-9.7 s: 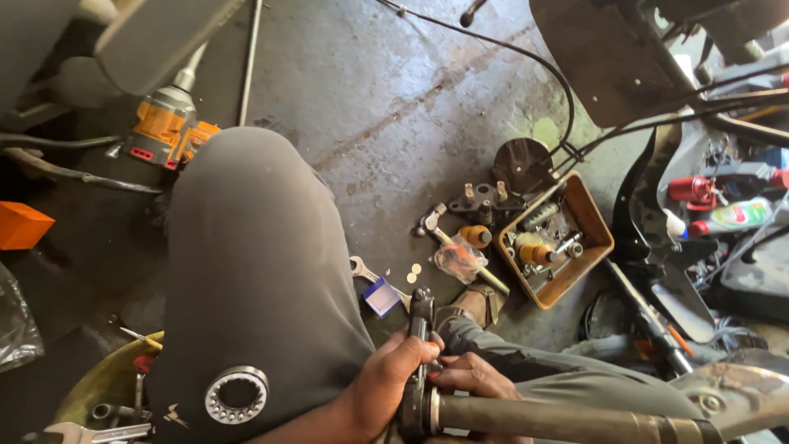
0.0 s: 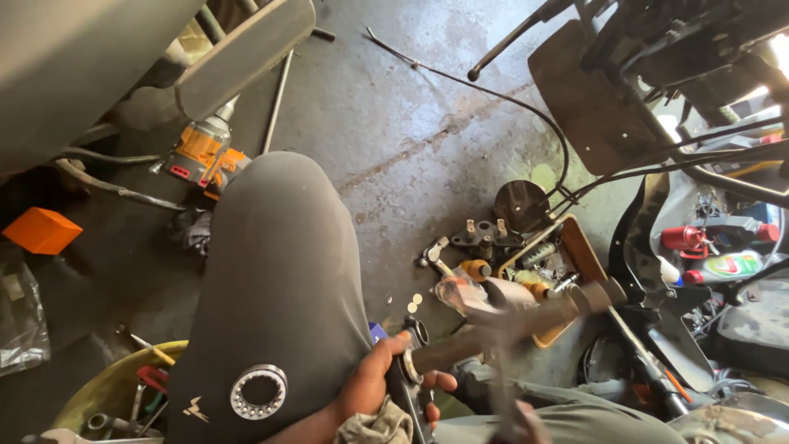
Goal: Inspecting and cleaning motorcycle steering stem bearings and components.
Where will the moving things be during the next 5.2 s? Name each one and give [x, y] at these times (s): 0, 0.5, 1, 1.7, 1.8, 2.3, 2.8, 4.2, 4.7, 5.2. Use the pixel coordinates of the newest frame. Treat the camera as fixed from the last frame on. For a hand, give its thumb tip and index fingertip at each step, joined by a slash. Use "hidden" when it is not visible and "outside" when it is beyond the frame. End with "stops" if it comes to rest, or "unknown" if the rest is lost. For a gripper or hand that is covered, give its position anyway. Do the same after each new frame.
steering stem with black yoke: [493, 335] [503, 351] [484, 333] [526, 376] [532, 380] [548, 425] [508, 433] [520, 408] [521, 415] [538, 426]
silver open-end wrench: hidden hidden [604, 361] [395, 286] stops
left hand: [405, 339]/[439, 356] [399, 333]/[432, 354] [399, 341]/[435, 378] [404, 359]/[431, 391] [405, 360]/[433, 392] [427, 381]/[450, 381] [432, 390]/[452, 387] [426, 378]/[441, 379] [429, 380]/[437, 384] [433, 380]/[449, 378]

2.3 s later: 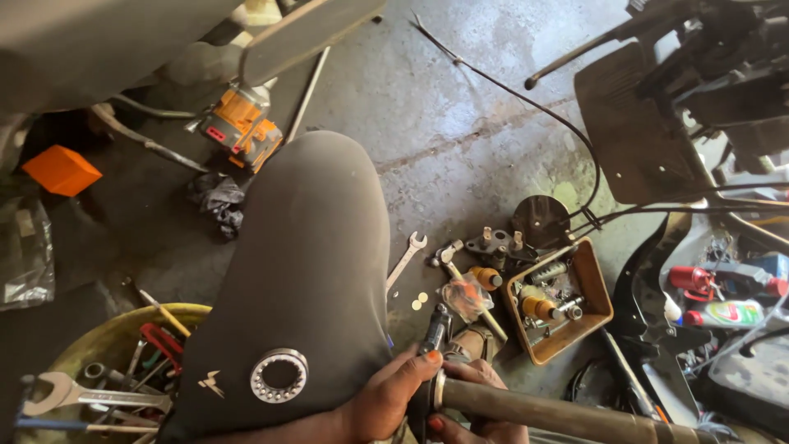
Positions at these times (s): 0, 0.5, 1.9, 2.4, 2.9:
steering stem with black yoke: [542, 414] [502, 417] [515, 396] [516, 403] [531, 414]
right hand: [438, 425]/[446, 367] [443, 424]/[457, 375] [442, 408]/[448, 361] [436, 412]/[442, 365] [437, 418]/[450, 371]

